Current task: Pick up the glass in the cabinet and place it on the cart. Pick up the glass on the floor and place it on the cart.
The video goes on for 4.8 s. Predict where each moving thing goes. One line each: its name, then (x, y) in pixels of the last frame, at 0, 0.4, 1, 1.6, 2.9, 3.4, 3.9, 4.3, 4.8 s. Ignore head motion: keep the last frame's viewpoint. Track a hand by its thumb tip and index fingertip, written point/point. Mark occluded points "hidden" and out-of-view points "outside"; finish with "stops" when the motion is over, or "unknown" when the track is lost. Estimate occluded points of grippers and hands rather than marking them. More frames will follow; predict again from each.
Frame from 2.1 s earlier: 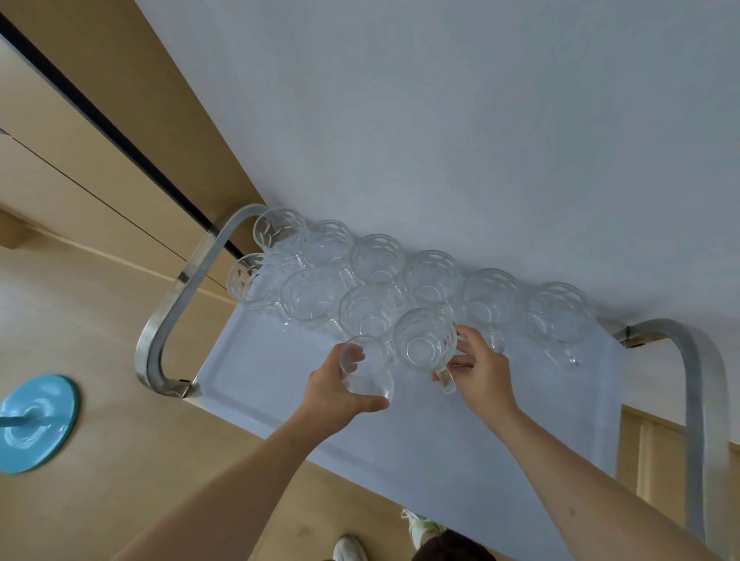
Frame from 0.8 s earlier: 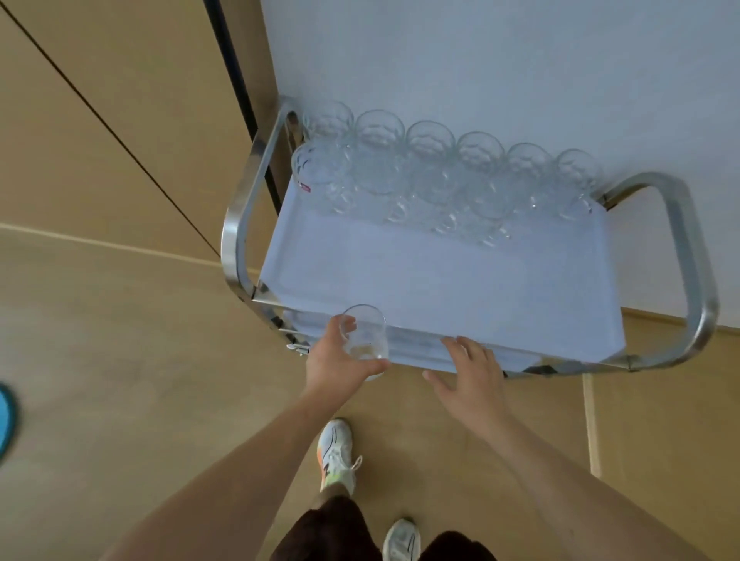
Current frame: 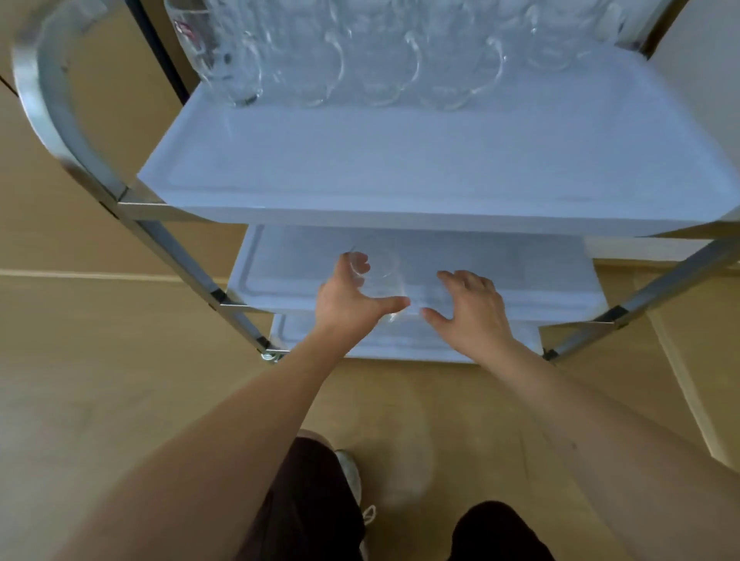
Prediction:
smooth clear glass tumbler: (377, 278) (372, 254) (338, 249) (331, 231) (305, 189) hidden hidden hidden hidden
left hand: (408, 299)/(369, 264) (397, 268)/(360, 237) (362, 260)/(321, 230) (303, 265)/(290, 251) (300, 264)/(288, 251) (305, 338)/(293, 313) outside unknown
right hand: (423, 309)/(442, 273) (405, 288)/(422, 252) (341, 288)/(368, 237) (314, 262)/(340, 221) (318, 237)/(336, 203) (346, 333)/(362, 297) (492, 65)/outside unknown

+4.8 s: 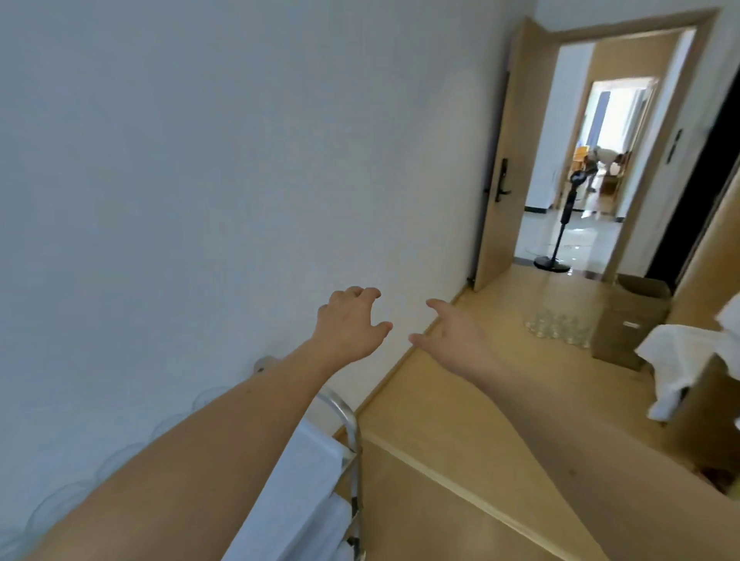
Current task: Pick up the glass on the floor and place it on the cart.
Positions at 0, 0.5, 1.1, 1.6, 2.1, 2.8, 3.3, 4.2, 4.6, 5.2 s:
left hand: (388, 320)/(374, 290) (525, 324)/(514, 298) (558, 297)/(547, 280) (542, 272)/(535, 261) (535, 259)/(530, 252) (569, 244)/(563, 238) (570, 241)/(565, 237) (552, 241)/(547, 241) (562, 244)/(555, 245) (557, 251)/(551, 253)
right hand: (409, 333)/(429, 300) (540, 332)/(562, 309) (571, 310)/(587, 299) (549, 278)/(566, 273) (543, 270)/(558, 267) (581, 255)/(594, 252) (578, 252)/(588, 252) (562, 249)/(571, 253) (572, 251)/(578, 256) (570, 258)/(573, 264)

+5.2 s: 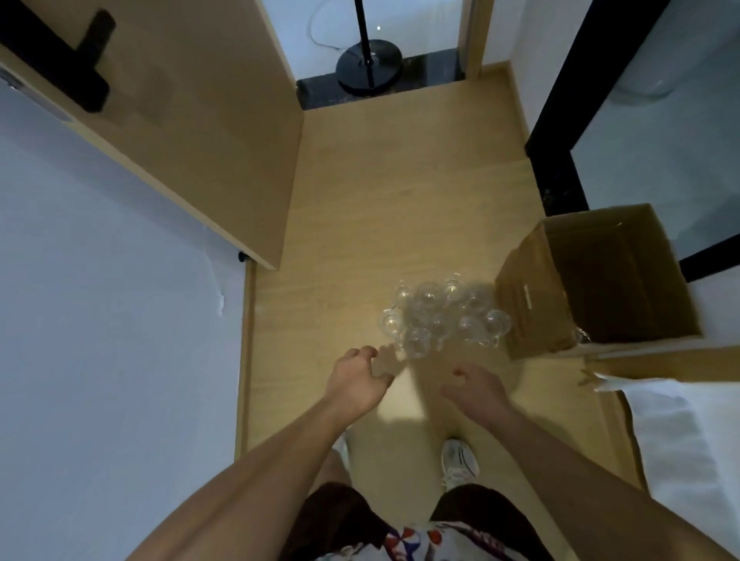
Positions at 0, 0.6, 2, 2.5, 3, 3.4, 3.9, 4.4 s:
clear dimpled glass mug: (393, 322) (393, 322) (391, 324) (385, 343) (392, 331) (509, 232) outside hidden
clear glass mug with red sticker: (417, 340) (417, 340) (419, 347) (418, 362) (447, 371) (608, 321) outside hidden
left hand: (391, 373)/(373, 352) (359, 339)/(354, 336) (401, 339)/(400, 338) (387, 350)/(386, 354) (394, 336)/(388, 352) (499, 236)/(493, 262) outside unknown
right hand: (439, 385)/(452, 370) (376, 362)/(390, 363) (399, 346)/(397, 347) (409, 365)/(407, 369) (442, 379)/(434, 389) (630, 348)/(601, 374) outside unknown

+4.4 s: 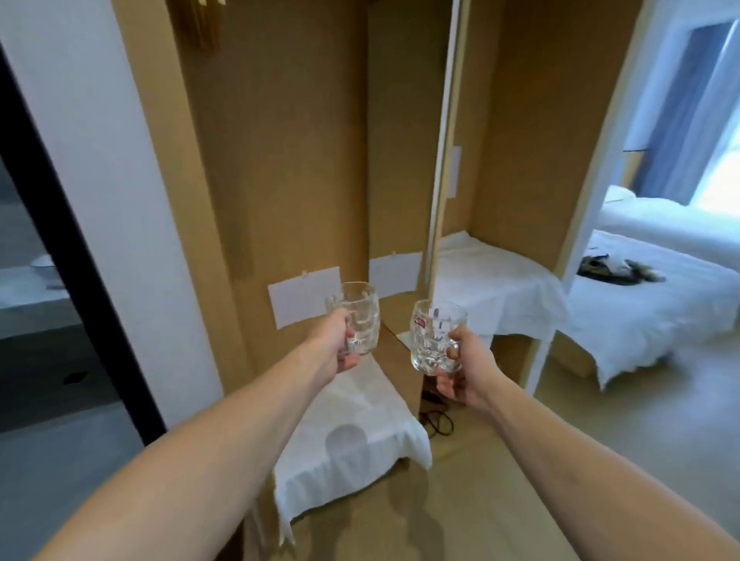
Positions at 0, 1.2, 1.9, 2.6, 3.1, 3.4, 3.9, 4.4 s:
clear dimpled glass mug: (354, 317) (675, 294) (686, 278) outside outside outside outside outside
clear glass mug with red sticker: (437, 335) outside outside outside outside outside outside outside
left hand: (348, 320)/(351, 332) (670, 293)/(672, 304) (687, 281)/(681, 291) outside outside outside outside outside
right hand: (449, 337)/(447, 355) outside outside outside outside outside outside outside

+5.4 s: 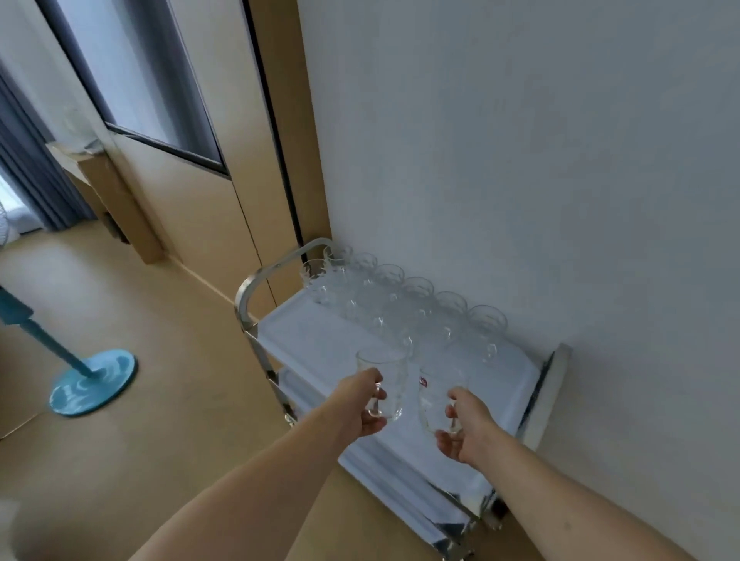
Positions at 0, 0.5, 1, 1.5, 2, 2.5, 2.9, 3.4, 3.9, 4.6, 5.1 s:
clear dimpled glass mug: (382, 383) (417, 357) (431, 344) (429, 347) (430, 347) (435, 342) (424, 331) (424, 331) (424, 331) hidden hidden
clear glass mug with red sticker: (443, 400) (460, 384) (474, 363) (471, 351) (476, 352) (479, 352) (465, 349) (465, 349) (465, 349) hidden hidden
left hand: (382, 382)/(384, 400) (414, 358)/(415, 375) (432, 364)/(437, 371) (435, 372)/(445, 376) (442, 370)/(452, 375) (448, 361)/(451, 367) (434, 360)/(432, 363) (443, 322)/(447, 311) (528, 413)/(553, 381) unknown
right hand: (444, 395)/(443, 413) (464, 394)/(457, 410) (475, 386)/(470, 397) (473, 381)/(467, 389) (477, 386)/(466, 387) (475, 378)/(468, 385) (472, 377)/(482, 392) (488, 361)/(525, 353) (551, 491)/(632, 496) unknown

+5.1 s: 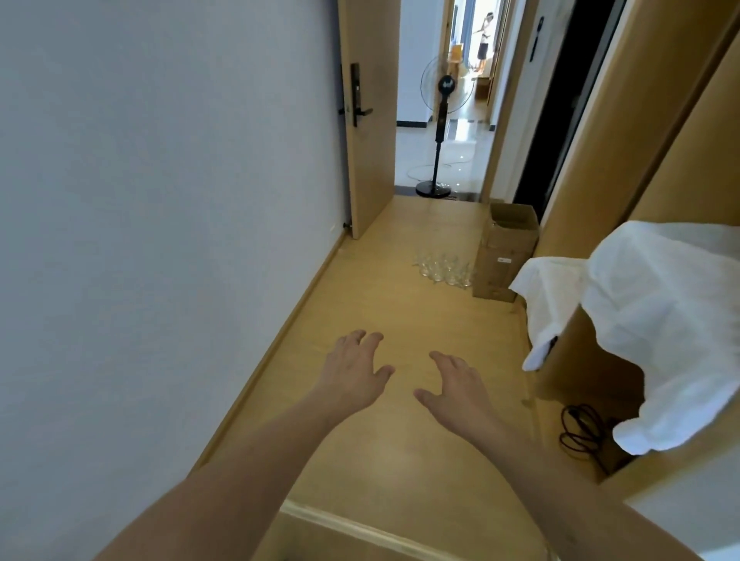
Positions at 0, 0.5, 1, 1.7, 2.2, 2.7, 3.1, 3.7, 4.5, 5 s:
left hand: (391, 364)/(376, 333) (372, 287)/(367, 266) (377, 263)/(373, 248) (423, 232)/(416, 224) (426, 217)/(421, 211) (421, 201)/(418, 199) (422, 199)/(418, 198) (434, 193)/(427, 196) (432, 227)/(426, 230) (430, 264)/(425, 268)
right hand: (415, 386)/(433, 350) (390, 303)/(411, 282) (389, 275)/(408, 264) (436, 241)/(448, 238) (435, 229)/(445, 228) (427, 211)/(437, 213) (428, 208)/(438, 210) (445, 200)/(451, 205) (442, 232)/(447, 239) (435, 267)/(437, 272)

